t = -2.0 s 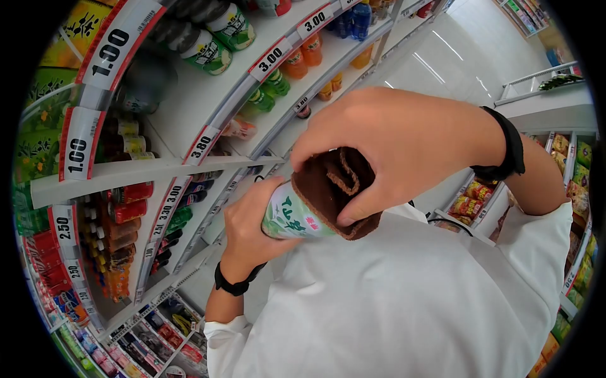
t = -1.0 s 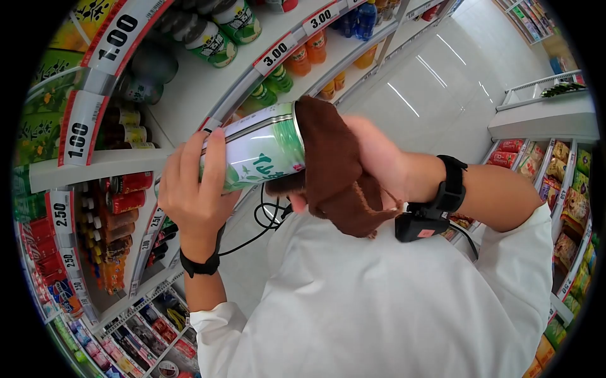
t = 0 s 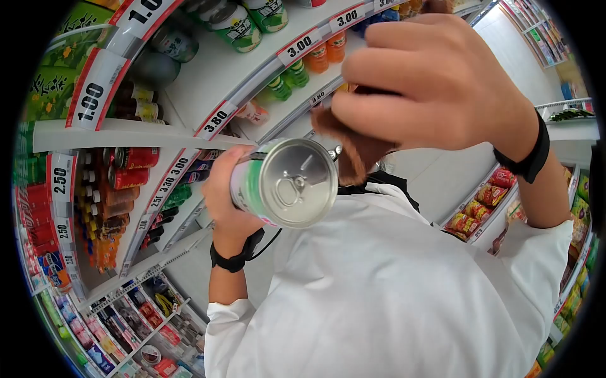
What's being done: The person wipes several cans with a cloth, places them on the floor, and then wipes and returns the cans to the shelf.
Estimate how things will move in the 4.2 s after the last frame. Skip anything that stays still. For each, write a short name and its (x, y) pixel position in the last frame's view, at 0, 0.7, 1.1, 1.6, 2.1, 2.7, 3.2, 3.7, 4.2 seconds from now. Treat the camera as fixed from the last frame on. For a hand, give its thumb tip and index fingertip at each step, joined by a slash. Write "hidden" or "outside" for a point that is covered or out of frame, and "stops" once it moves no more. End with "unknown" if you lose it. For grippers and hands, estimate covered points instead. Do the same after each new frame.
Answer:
brown cloth: (358, 146) (317, 66) (347, 191) (349, 191) (330, 176) (329, 165) (328, 167) (357, 145) (344, 187)
green and white drink can: (284, 182) (299, 197) (311, 192) (307, 193) (285, 178) (266, 146) (266, 150) (278, 156) (284, 157)
left hand: (285, 181)/(236, 143) (308, 204)/(277, 156) (315, 215)/(293, 159) (312, 214)/(293, 163) (308, 197)/(268, 148) (274, 159)/(234, 118) (291, 165)/(250, 124) (303, 179)/(265, 139) (309, 181)/(267, 134)
right hand: (373, 114)/(368, 91) (365, 141)/(354, 138) (366, 141)/(360, 139) (354, 173)/(301, 171) (309, 178)/(286, 148) (295, 101)/(275, 106) (312, 101)/(257, 102) (325, 132)/(300, 117) (338, 180)/(274, 105)

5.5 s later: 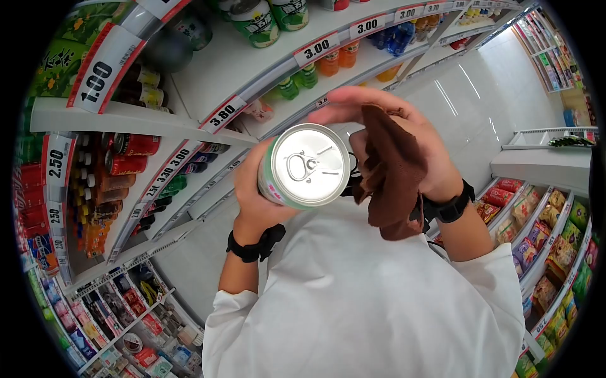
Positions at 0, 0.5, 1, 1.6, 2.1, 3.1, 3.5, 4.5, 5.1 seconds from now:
brown cloth: (390, 172) (358, 178) (357, 177) (355, 171) (357, 167) (353, 165) (353, 163) (352, 154) (353, 152)
green and white drink can: (301, 167) (334, 147) (345, 161) (350, 161) (353, 159) (357, 157) (352, 153) (333, 139) (334, 143)
green and white drink can: hidden (299, 176) (319, 188) (314, 181) (312, 150) (319, 149) stops
left hand: (314, 192)/(276, 140) (329, 185)/(315, 138) (344, 178)/(341, 168) (320, 172)/(320, 173) (319, 146)/(308, 145) (326, 143)/(317, 137) (351, 150)/(351, 150) (336, 142)/(329, 132) (334, 148)/(330, 137)
right hand: (376, 118)/(329, 95) (341, 171)/(334, 112) (351, 156)/(346, 153) (355, 160)/(352, 159) (358, 158)/(358, 158) (353, 157)/(360, 157) (353, 153)/(355, 156) (357, 149)/(354, 150) (357, 147)/(354, 149)

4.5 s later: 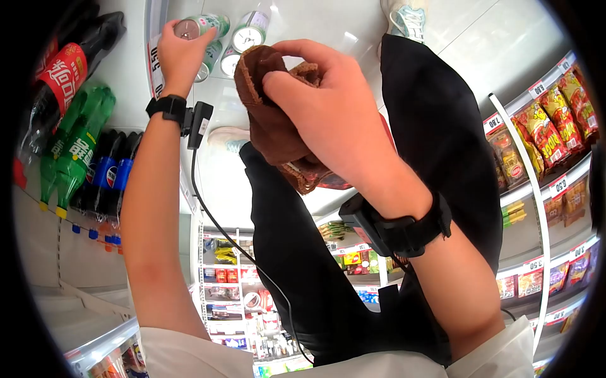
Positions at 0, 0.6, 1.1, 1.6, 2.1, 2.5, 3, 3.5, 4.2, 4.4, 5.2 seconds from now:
brown cloth: (273, 118) (267, 118) (277, 127) outside hidden outside outside outside outside outside outside
green and white drink can: (201, 27) (217, 24) (210, 36) stops
left hand: (216, 26)/(179, 21) (227, 33)/(197, 20) (212, 60)/(190, 42) unknown
right hand: (275, 81)/(272, 63) (268, 76)/(264, 70) (268, 66)/(257, 65) unknown

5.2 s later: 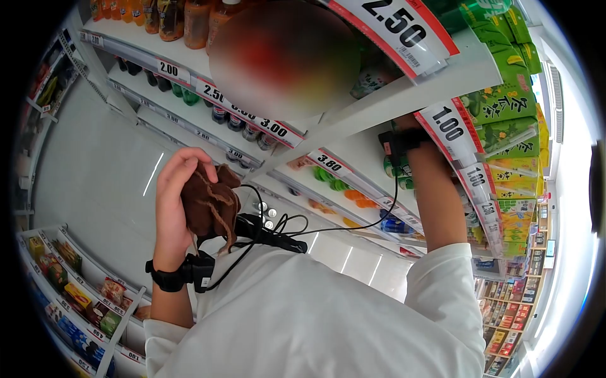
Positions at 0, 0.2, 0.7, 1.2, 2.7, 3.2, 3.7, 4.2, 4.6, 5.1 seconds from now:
brown cloth: (211, 206) (203, 193) (189, 192) (202, 196) (194, 202) (194, 199) (214, 203) (216, 213) stops
left hand: (192, 156)/(207, 157) (179, 141)/(196, 144) (163, 145)/(180, 146) (179, 145)/(197, 148) (166, 160)/(182, 160) (170, 155)/(186, 155) (189, 157)/(208, 159) (188, 168)/(208, 169) (180, 169)/(200, 168) (183, 167)/(203, 167)
right hand: (379, 77)/(389, 69) (369, 77)/(379, 70) (366, 88)/(373, 83) (363, 119)/(371, 105) unknown

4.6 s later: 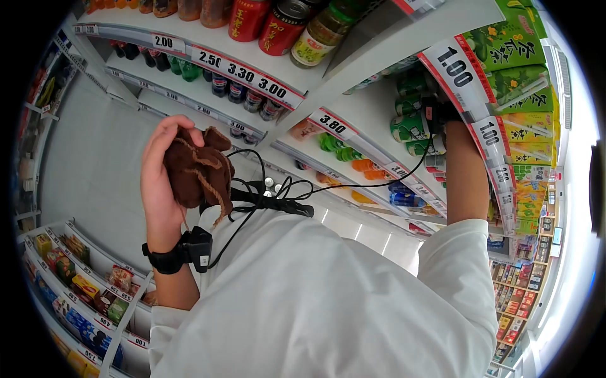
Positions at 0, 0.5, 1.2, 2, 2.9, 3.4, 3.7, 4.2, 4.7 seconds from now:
brown cloth: (199, 170) (202, 169) (204, 169) (207, 170) (260, 168) (312, 186) (334, 182) (339, 205) (345, 223)
green and white drink can: hidden hidden hidden hidden hidden (425, 115) (429, 134) (412, 159) (416, 161)
green and white drink can: hidden hidden hidden hidden (389, 101) (390, 146) (392, 175) (381, 211) (381, 218)
left hand: (168, 123)/(189, 122) (171, 122)/(192, 120) (176, 119)/(195, 121) (186, 117)/(202, 120) (255, 104)/(271, 116) (339, 144)/(340, 140) (352, 153)/(368, 135) (379, 169)/(380, 159) (387, 205)/(393, 160)

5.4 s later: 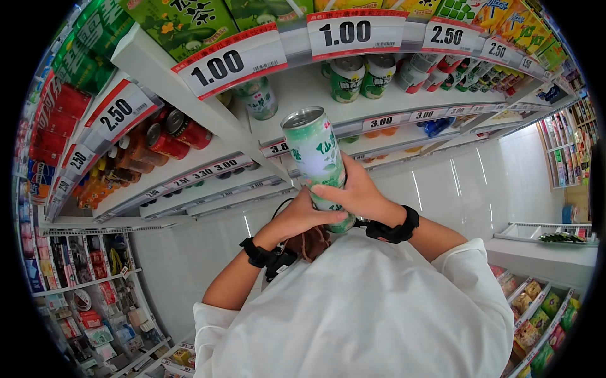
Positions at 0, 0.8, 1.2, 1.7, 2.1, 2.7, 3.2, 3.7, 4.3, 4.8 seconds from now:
brown cloth: (309, 242) (298, 238) (283, 244) (272, 249) (272, 249) (273, 242) (281, 240) (294, 235) (342, 219) (346, 215)
green and white drink can: (313, 147) (307, 192) (267, 197) (245, 208) (243, 207) (241, 201) (250, 198) (270, 196) (324, 200) (331, 208)
green and white drink can: (333, 208) hidden hidden hidden hidden hidden (281, 198) (304, 191) (350, 189) (346, 197)
green and white drink can: (252, 87) (252, 87) (252, 87) (253, 94) (252, 93) (268, 87) (314, 102) (373, 158) (416, 197) (395, 192)
green and white drink can: (261, 104) (261, 104) (261, 104) (258, 110) (258, 110) (284, 120) (338, 169) (373, 223) (387, 228) (369, 204)
left hand: (345, 211)/(338, 179) (313, 205)/(302, 179) (295, 210)/(277, 186) (279, 216)/(267, 203) (278, 218)/(261, 200) (282, 213)/(265, 195) (294, 211)/(281, 191) (310, 209)/(301, 190) (352, 204)/(348, 179) (349, 208)/(349, 187)
right hand: (314, 188)/(315, 157) (305, 221)/(293, 161) (294, 213)/(272, 154) (238, 101)/(241, 76) (235, 99)/(235, 80) (250, 92)/(251, 68) (314, 124)/(308, 119) (372, 194)/(362, 173) (401, 211)/(405, 199) (377, 193)/(387, 190)

